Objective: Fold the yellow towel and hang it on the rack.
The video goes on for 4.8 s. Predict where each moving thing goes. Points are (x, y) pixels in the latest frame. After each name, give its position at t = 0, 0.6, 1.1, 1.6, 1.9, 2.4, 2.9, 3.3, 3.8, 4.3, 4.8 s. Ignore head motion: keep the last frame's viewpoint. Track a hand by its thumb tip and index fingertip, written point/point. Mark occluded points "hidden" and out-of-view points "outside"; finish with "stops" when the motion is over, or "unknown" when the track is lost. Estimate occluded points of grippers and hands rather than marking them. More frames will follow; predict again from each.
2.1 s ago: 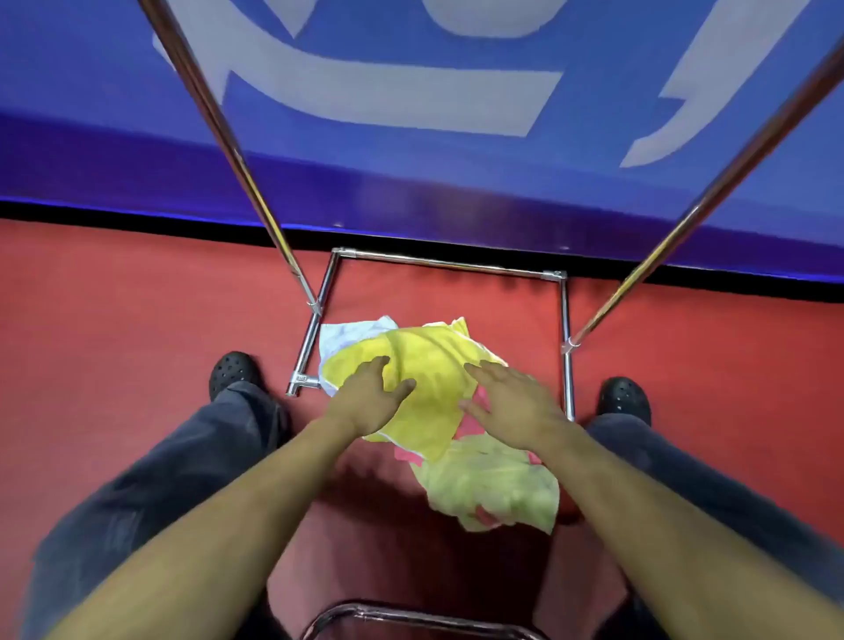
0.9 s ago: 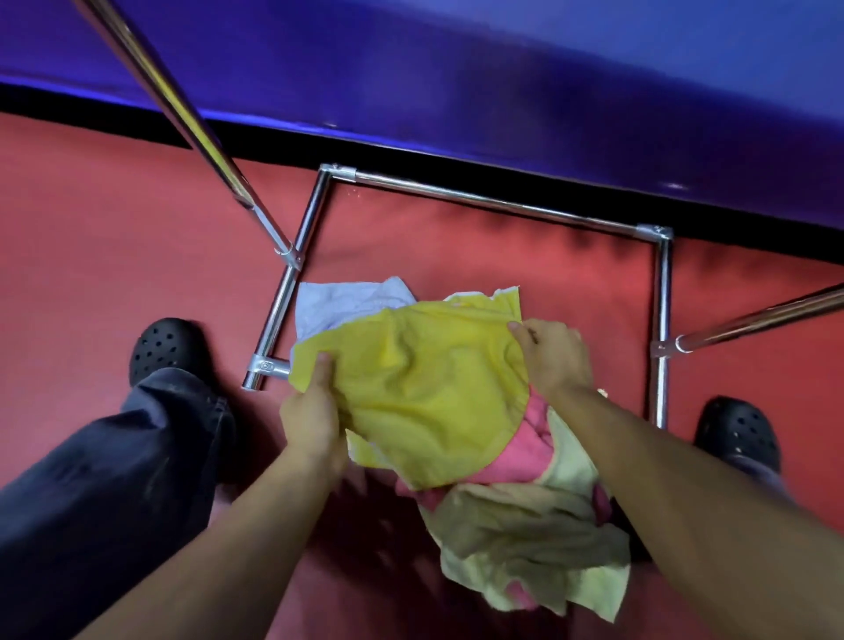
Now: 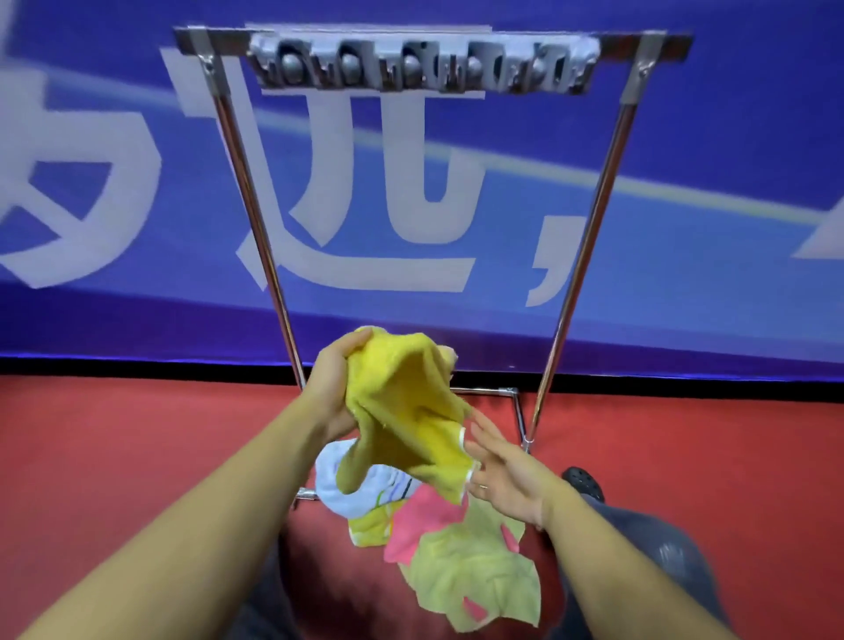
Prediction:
bright yellow patterned towel: (402, 406) (396, 413) (420, 364) (457, 340) (443, 343) (432, 307) (446, 345) (446, 333) (437, 316) (423, 354) (424, 450)
left hand: (374, 332)/(392, 341) (328, 278)/(334, 294) (295, 273)/(308, 277) (300, 271)/(313, 261) (300, 287)/(308, 259) (283, 220)/(278, 198) (292, 237)/(283, 224) (309, 278)/(302, 269) (285, 230)/(286, 242) (274, 264)/(280, 270) (327, 388)/(330, 402)
right hand: (468, 429)/(468, 410) (461, 382)/(450, 367) (532, 287)/(529, 271) (563, 200)/(552, 189) (583, 224)/(585, 219) (588, 221)/(583, 211) (576, 239)/(583, 221) (579, 263)/(582, 259) (594, 252)/(593, 269) (588, 290)/(579, 298) (512, 401)/(514, 402)

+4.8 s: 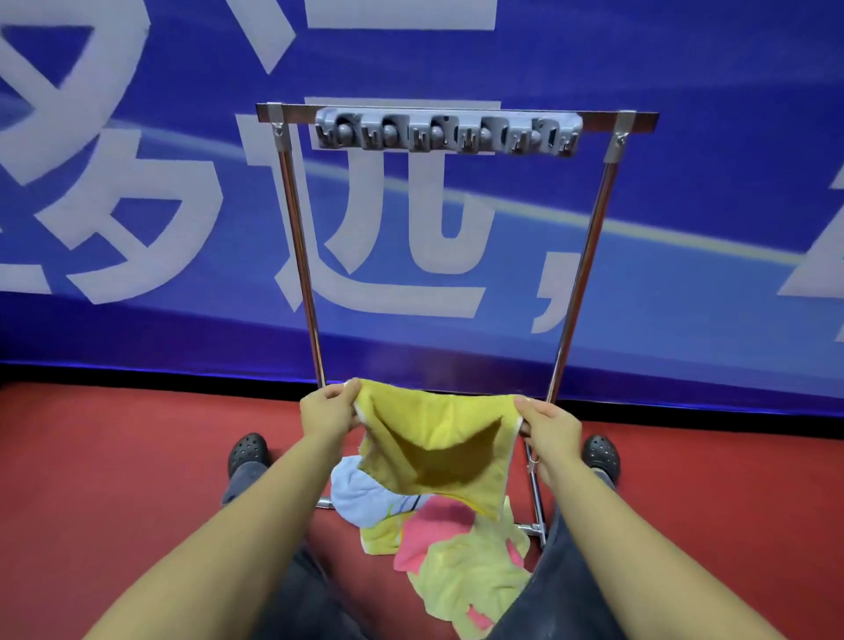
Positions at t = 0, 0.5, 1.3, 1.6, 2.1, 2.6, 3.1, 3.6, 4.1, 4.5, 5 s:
bright yellow patterned towel: (438, 442) (450, 471) (473, 430) (460, 384) (456, 392) (445, 392) (438, 408) (462, 406) (461, 421) (450, 418) (434, 423)
left hand: (357, 386)/(359, 398) (441, 385)/(444, 393) (450, 365)/(462, 348) (426, 367)/(422, 342) (432, 389)/(425, 383) (415, 381)/(403, 391) (415, 373)/(411, 352) (435, 401)/(457, 379) (428, 409)/(449, 393) (428, 400)/(439, 378) (429, 392)/(435, 373)
right hand: (514, 402)/(515, 405) (468, 392)/(464, 392) (466, 340)/(463, 343) (475, 321)/(468, 321) (468, 322)/(460, 322) (481, 361)/(475, 361) (483, 356)/(477, 355) (490, 366)/(484, 365) (484, 375)/(478, 375) (471, 380)/(467, 377) (442, 389)/(439, 381)

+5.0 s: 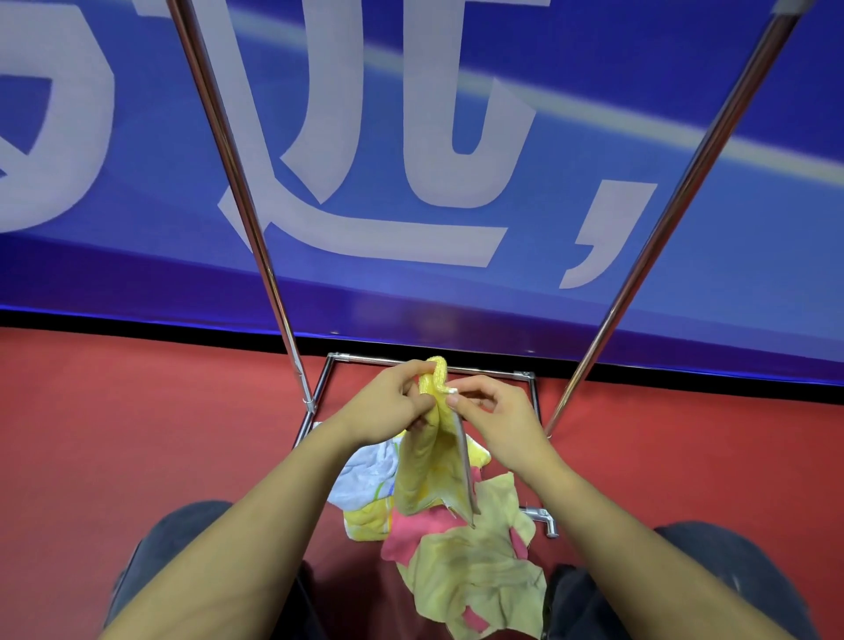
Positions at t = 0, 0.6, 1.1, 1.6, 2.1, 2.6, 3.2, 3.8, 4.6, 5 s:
bright yellow patterned towel: (435, 449) (435, 455) (448, 438) (438, 423) (440, 415) (445, 409) (430, 391) (433, 383) (433, 402) (420, 403)
left hand: (428, 400)/(438, 366) (416, 391)/(425, 362) (442, 381)/(420, 371) (452, 374)/(438, 328) (450, 345)/(451, 352) (458, 331)/(453, 343) (431, 292)/(428, 309) (441, 296)/(437, 312) (435, 295)/(434, 313) (394, 295)/(396, 303)
right hand: (449, 398)/(445, 388) (436, 411)/(440, 386) (465, 377)/(464, 369) (473, 361)/(471, 349) (451, 394)/(465, 374) (422, 436)/(430, 405) (437, 466)/(432, 457) (445, 451)/(458, 423) (430, 456)/(432, 446) (426, 443)/(421, 405)

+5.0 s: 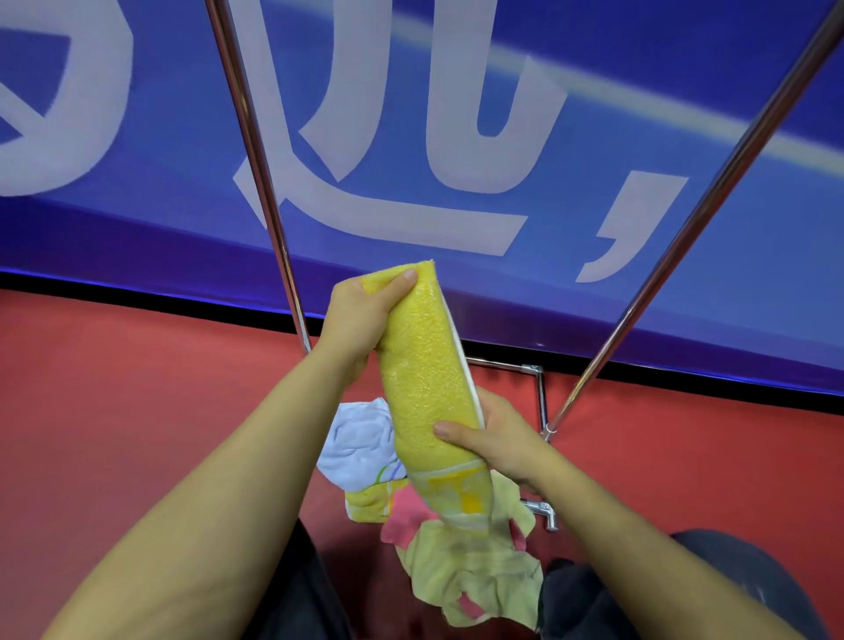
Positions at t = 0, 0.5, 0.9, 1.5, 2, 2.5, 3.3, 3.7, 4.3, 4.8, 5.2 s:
bright yellow patterned towel: (433, 389) (472, 428) (488, 426) (491, 409) (485, 411) (468, 427) (476, 394) (461, 320) (340, 136) outside outside
left hand: (412, 277)/(413, 286) (422, 320)/(414, 307) (455, 312)/(499, 348) (455, 309)/(501, 342) (505, 381)/(499, 365) (491, 393)/(491, 380) (484, 433)/(480, 365) (485, 371)/(475, 290) (281, 52)/(327, 110) outside outside
right hand: (437, 429)/(433, 391) (481, 378)/(470, 323) (502, 368)/(501, 311) (512, 353)/(521, 303) (499, 352)/(516, 307) (488, 361)/(489, 363) (515, 341)/(533, 328) (467, 302)/(457, 305) (339, 82)/(330, 133) outside outside

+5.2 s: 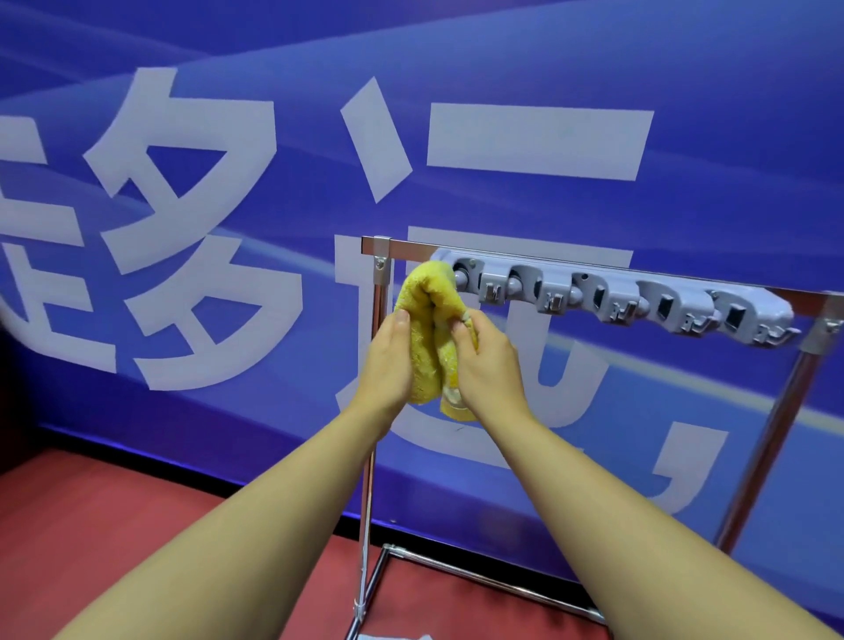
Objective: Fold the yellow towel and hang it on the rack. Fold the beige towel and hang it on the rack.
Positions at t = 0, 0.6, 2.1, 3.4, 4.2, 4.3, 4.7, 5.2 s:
left hand: (403, 311)/(430, 316) (431, 473)/(414, 455) outside outside (668, 481)/(647, 514) (684, 468)/(664, 500) (481, 373)/(479, 397) (497, 525)/(542, 595)
right hand: (460, 320)/(444, 319) (512, 485)/(517, 450) outside (595, 510)/(588, 482) (665, 511)/(642, 493) (656, 510)/(584, 505) outside/(548, 555) (552, 555)/(570, 471)

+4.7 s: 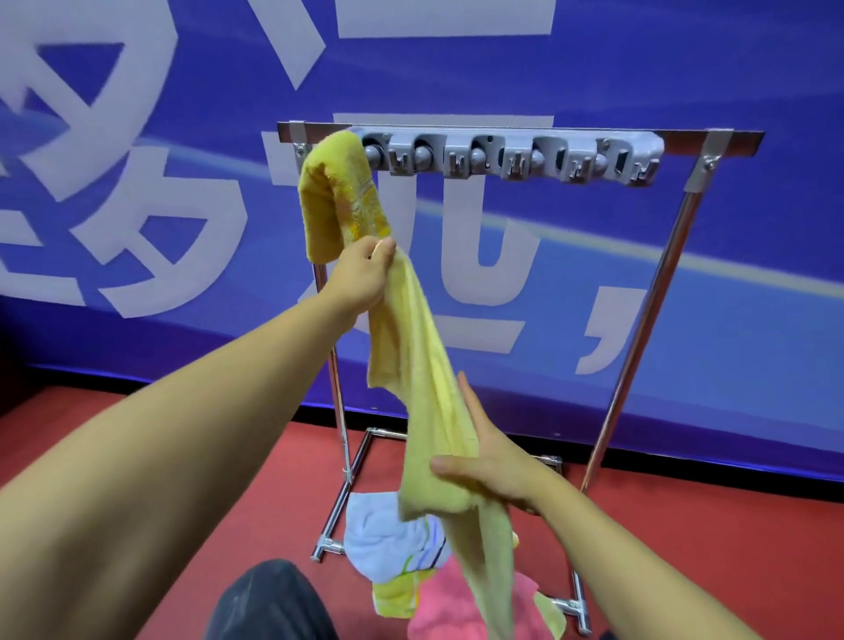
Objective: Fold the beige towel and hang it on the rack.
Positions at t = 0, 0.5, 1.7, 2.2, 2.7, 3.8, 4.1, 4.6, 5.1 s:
pale beige-yellow towel: (433, 416) (450, 448) (451, 417) (469, 401) (473, 419) (460, 444) (467, 453) (463, 468) (478, 478)
left hand: (389, 235)/(392, 259) (412, 360)/(455, 410) (400, 339)/(418, 365) (375, 360)/(385, 359) (372, 330)/(374, 334) (382, 397)/(383, 386) (386, 412)/(387, 407) (392, 409)/(396, 412) (401, 446)/(398, 423)
right hand: (429, 466)/(456, 379) (448, 370)/(469, 310) (527, 345)/(523, 350) (558, 357)/(561, 355) (578, 333)/(578, 340) (560, 402)/(562, 392) (560, 421)/(561, 416) (565, 436)/(569, 426) (565, 491)/(568, 477)

